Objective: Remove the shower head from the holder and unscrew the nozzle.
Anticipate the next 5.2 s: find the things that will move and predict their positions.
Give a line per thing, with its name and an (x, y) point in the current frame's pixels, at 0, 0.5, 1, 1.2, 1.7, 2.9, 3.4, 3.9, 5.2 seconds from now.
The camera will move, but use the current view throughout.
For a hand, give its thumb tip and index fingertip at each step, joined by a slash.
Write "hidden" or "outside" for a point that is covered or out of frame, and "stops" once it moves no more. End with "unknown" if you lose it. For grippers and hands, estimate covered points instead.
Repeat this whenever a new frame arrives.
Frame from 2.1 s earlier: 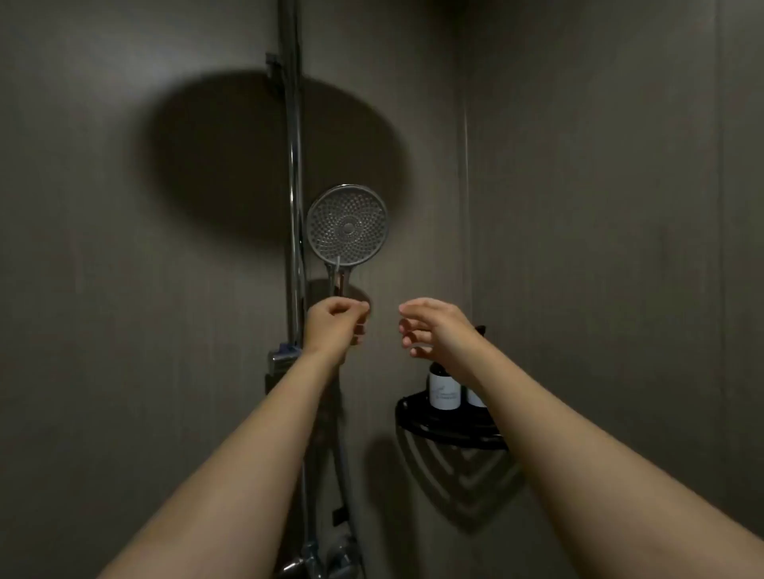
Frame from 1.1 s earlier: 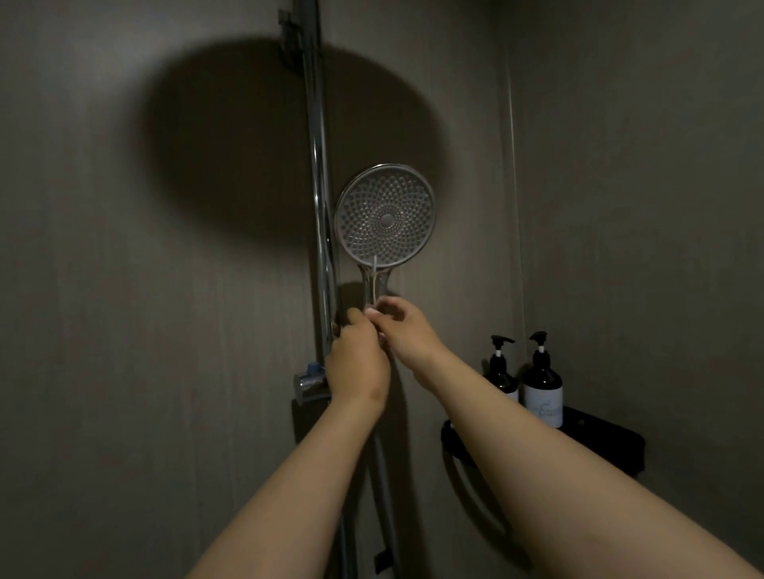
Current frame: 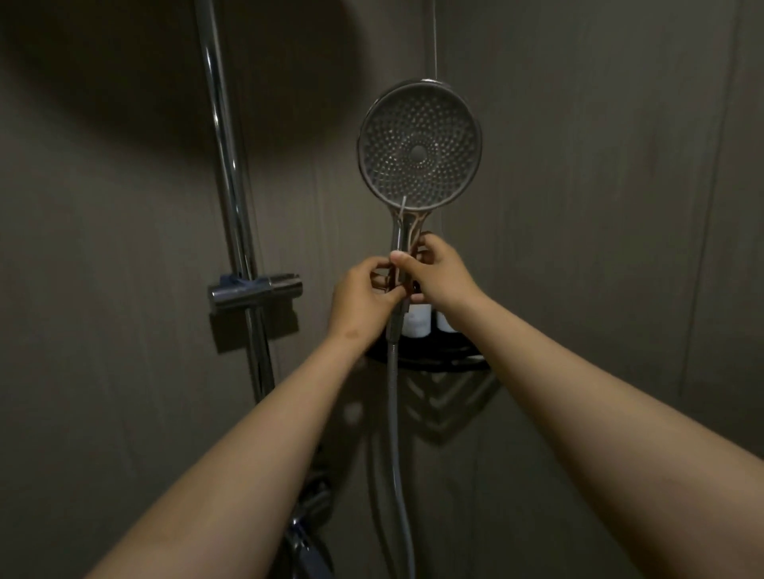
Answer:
chrome handheld shower head: (413, 181) (438, 379) (447, 476) (452, 491) (529, 525) (541, 527) (540, 514) (538, 505) (534, 491)
flexible metal shower hose: (398, 489) outside outside outside outside outside outside outside outside
left hand: (404, 287)/(401, 264) (431, 482)/(426, 449) outside/(428, 553) outside outside outside outside outside outside
right hand: (394, 247)/(401, 254) (416, 440)/(423, 439) (420, 533)/(425, 527) (422, 547)/(429, 543) (468, 540)/(461, 535) (473, 542)/(469, 532) (476, 534)/(470, 525) (476, 526)/(469, 516) (469, 515)/(467, 503)

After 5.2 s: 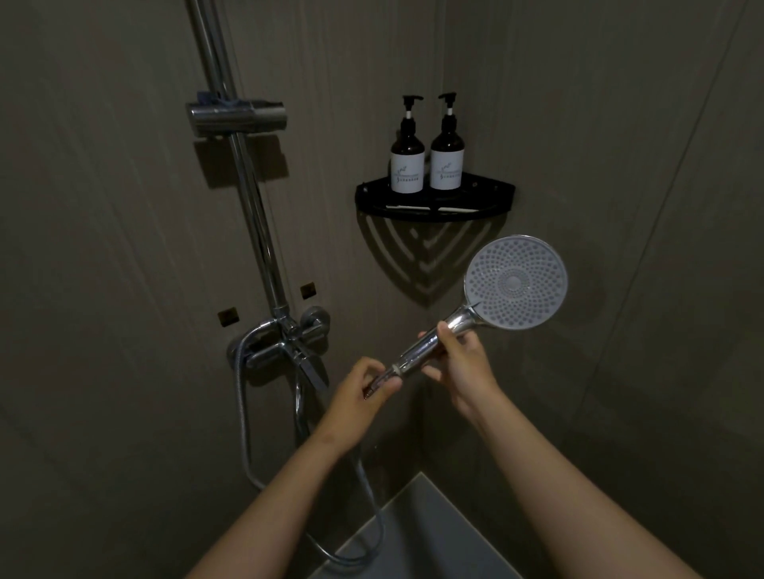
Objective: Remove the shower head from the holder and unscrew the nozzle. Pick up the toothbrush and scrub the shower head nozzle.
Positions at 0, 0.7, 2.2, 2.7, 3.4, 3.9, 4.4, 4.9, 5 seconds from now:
chrome handheld shower head: (493, 301) (487, 295) (481, 279) (442, 282) (416, 305) (383, 296) (381, 265) (383, 256) (384, 242)
flexible metal shower hose: (377, 547) (378, 527) (380, 501) (394, 467) (374, 463) (373, 438) (375, 427) (376, 429) (373, 415)
left hand: (395, 379)/(393, 385) (398, 370)/(395, 371) (379, 328)/(383, 347) (412, 351)/(394, 339) (402, 375)/(379, 362) (386, 372)/(376, 356) (377, 339)/(373, 325) (379, 333)/(374, 317) (378, 321)/(373, 306)
right hand: (438, 326)/(438, 321) (435, 322)/(438, 314) (431, 310)/(433, 304) (406, 323)/(406, 323) (382, 344)/(373, 349) (361, 343)/(358, 339) (355, 314)/(355, 310) (354, 310)/(353, 305) (356, 297)/(357, 294)

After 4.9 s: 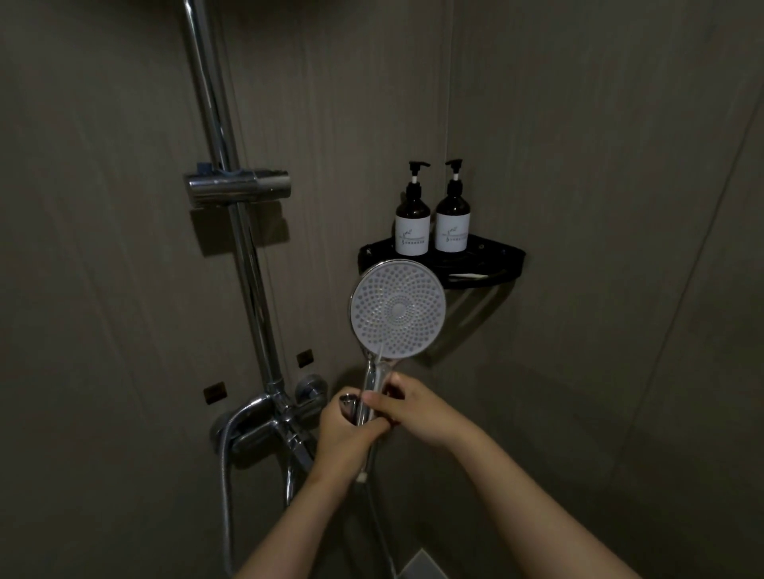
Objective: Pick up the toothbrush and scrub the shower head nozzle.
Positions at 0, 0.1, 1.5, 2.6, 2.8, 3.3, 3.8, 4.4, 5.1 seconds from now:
chrome handheld shower head: (392, 333) (394, 319) (395, 205) (381, 188) (381, 175) (381, 195) (377, 387) (365, 492) (378, 494)
flexible metal shower hose: (387, 552) (382, 532) (386, 356) (394, 358) (398, 356) (421, 429) outside outside outside
white toothbrush: (464, 276) (464, 276) hidden (427, 226) (436, 211) (453, 231) (451, 412) (431, 488) (398, 468)
left hand: (388, 422)/(381, 403) (387, 408)/(380, 389) (403, 279)/(392, 269) (401, 263)/(388, 255) (404, 254)/(390, 246) (412, 287)/(397, 277) (399, 489)/(381, 468) outside outside
right hand: (360, 396)/(359, 391) (362, 381)/(364, 379) (442, 264)/(446, 266) (451, 238)/(446, 238) (458, 227)/(454, 227) (469, 252)/(458, 250) (470, 435)/(457, 432) (450, 522)/(443, 520) (418, 491)/(417, 498)

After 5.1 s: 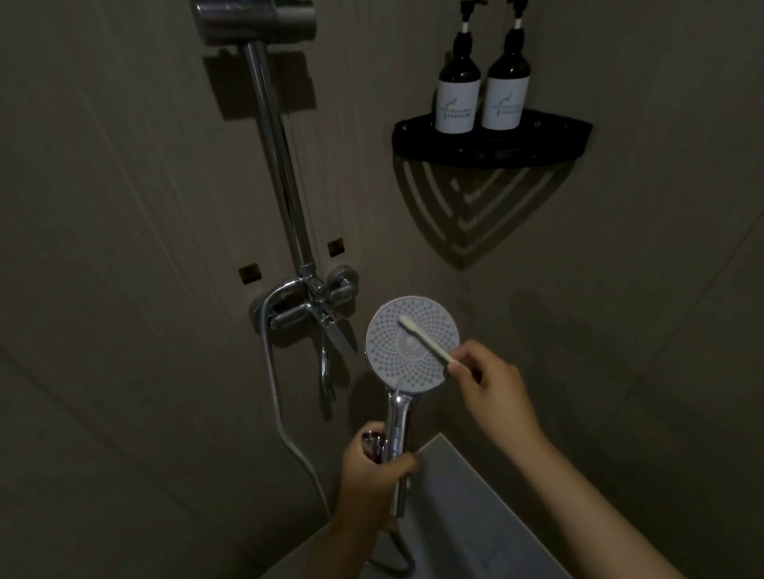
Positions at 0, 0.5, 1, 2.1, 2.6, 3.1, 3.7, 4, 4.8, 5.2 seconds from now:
chrome handheld shower head: (408, 367) (409, 359) (403, 353) (391, 346) (395, 342) (401, 352) (411, 361) (408, 356) (399, 335) (400, 324)
flexible metal shower hose: (405, 567) (396, 553) (404, 548) (404, 545) (395, 556) (399, 558) (395, 562) (397, 561) stops
white toothbrush: (430, 343) (449, 332) (435, 355) (451, 353) (443, 355) (444, 317) (436, 324) (435, 336) (455, 339) (453, 324)
left hand: (416, 462)/(403, 441) (421, 456)/(401, 433) (412, 445)/(398, 427) (404, 434)/(391, 417) (403, 436)/(391, 418) (407, 443)/(393, 427) (414, 455)/(396, 437) (408, 450)/(396, 433) (409, 424)/(392, 408) (411, 415)/(393, 401)
right hand: (449, 364)/(448, 370) (467, 351)/(464, 359) (455, 378)/(457, 384) (469, 379)/(467, 386) (464, 376)/(462, 381) (462, 337)/(463, 344) (452, 341)/(453, 347) (452, 357)/(454, 362) (473, 359)/(477, 366) (468, 349)/(470, 355)

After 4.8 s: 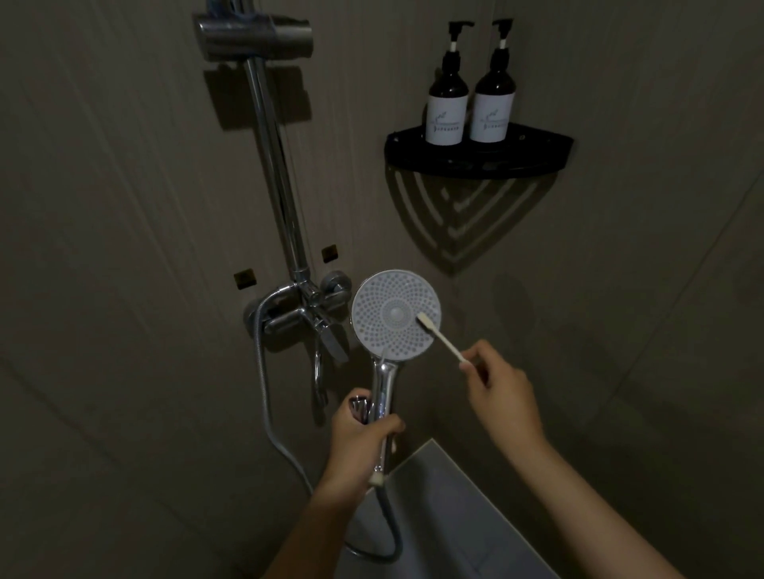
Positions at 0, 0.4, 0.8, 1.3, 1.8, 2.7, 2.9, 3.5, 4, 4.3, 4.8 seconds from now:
chrome handheld shower head: (392, 338) (392, 328) (392, 321) (335, 240) (328, 249) (333, 267) (339, 279) (350, 345) (366, 368) (363, 371) (365, 383)
flexible metal shower hose: (393, 553) (394, 556) (396, 555) (410, 538) (400, 525) (407, 537) (407, 541) outside (440, 551) (442, 569) (435, 577)
white toothbrush: (445, 341) (443, 327) (457, 323) (436, 374) (449, 386) (456, 395) (465, 380) (469, 406) (474, 378) (470, 381) (469, 382)
left hand: (400, 425)/(385, 409) (402, 416)/(385, 402) (413, 395)/(398, 387) (391, 301)/(383, 300) (385, 308)/(374, 303) (399, 325)/(387, 323) (403, 327)/(399, 331) (403, 342)/(406, 353) (409, 344)/(411, 357) (407, 342)/(417, 356) (412, 343)/(426, 352)
right hand: (463, 361)/(466, 367) (458, 351)/(459, 357) (471, 347)/(468, 350) (458, 392)/(456, 405) (472, 401)/(473, 414) (479, 412)/(481, 424) (489, 401)/(487, 415) (488, 426)/(488, 442) (493, 405)/(494, 419) (494, 406)/(491, 417) (506, 399)/(500, 399)

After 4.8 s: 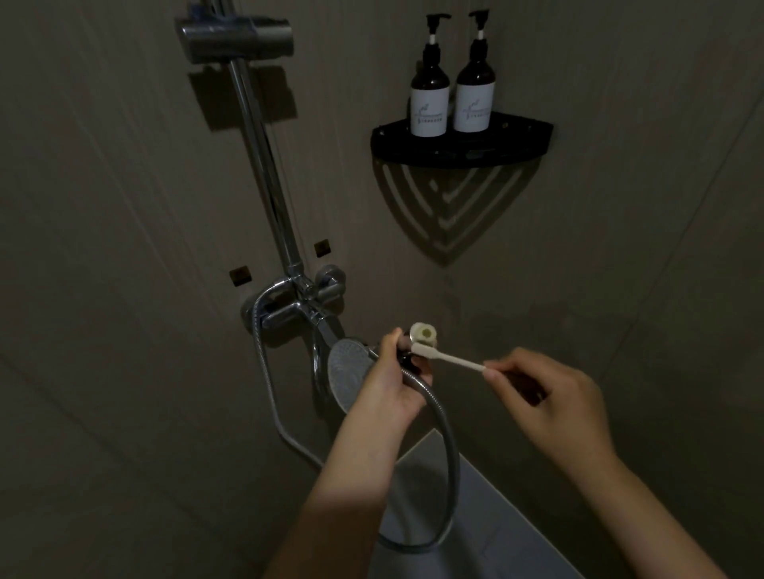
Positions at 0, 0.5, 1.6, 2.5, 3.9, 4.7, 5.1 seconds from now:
chrome handheld shower head: (359, 368) (381, 344) (397, 346) (425, 336) (427, 318) (405, 313) (403, 312)
flexible metal shower hose: (432, 544) (439, 539) (439, 562) (375, 542) (402, 560) (398, 555) (403, 553)
white toothbrush: (456, 359) (454, 363) (449, 368) (471, 325) (452, 306) (464, 311) (465, 306)
left hand: (403, 328)/(417, 335) (413, 335)/(418, 348) (415, 335)/(421, 346) (436, 420)/(417, 408) (431, 409)/(419, 393) (416, 401)/(404, 388) (416, 401)/(405, 387)
right hand: (491, 372)/(486, 374) (492, 368)/(484, 359) (477, 387)/(476, 405) (491, 346)/(488, 353) (476, 325)/(472, 324) (488, 331)/(491, 337) (488, 326)/(489, 331)

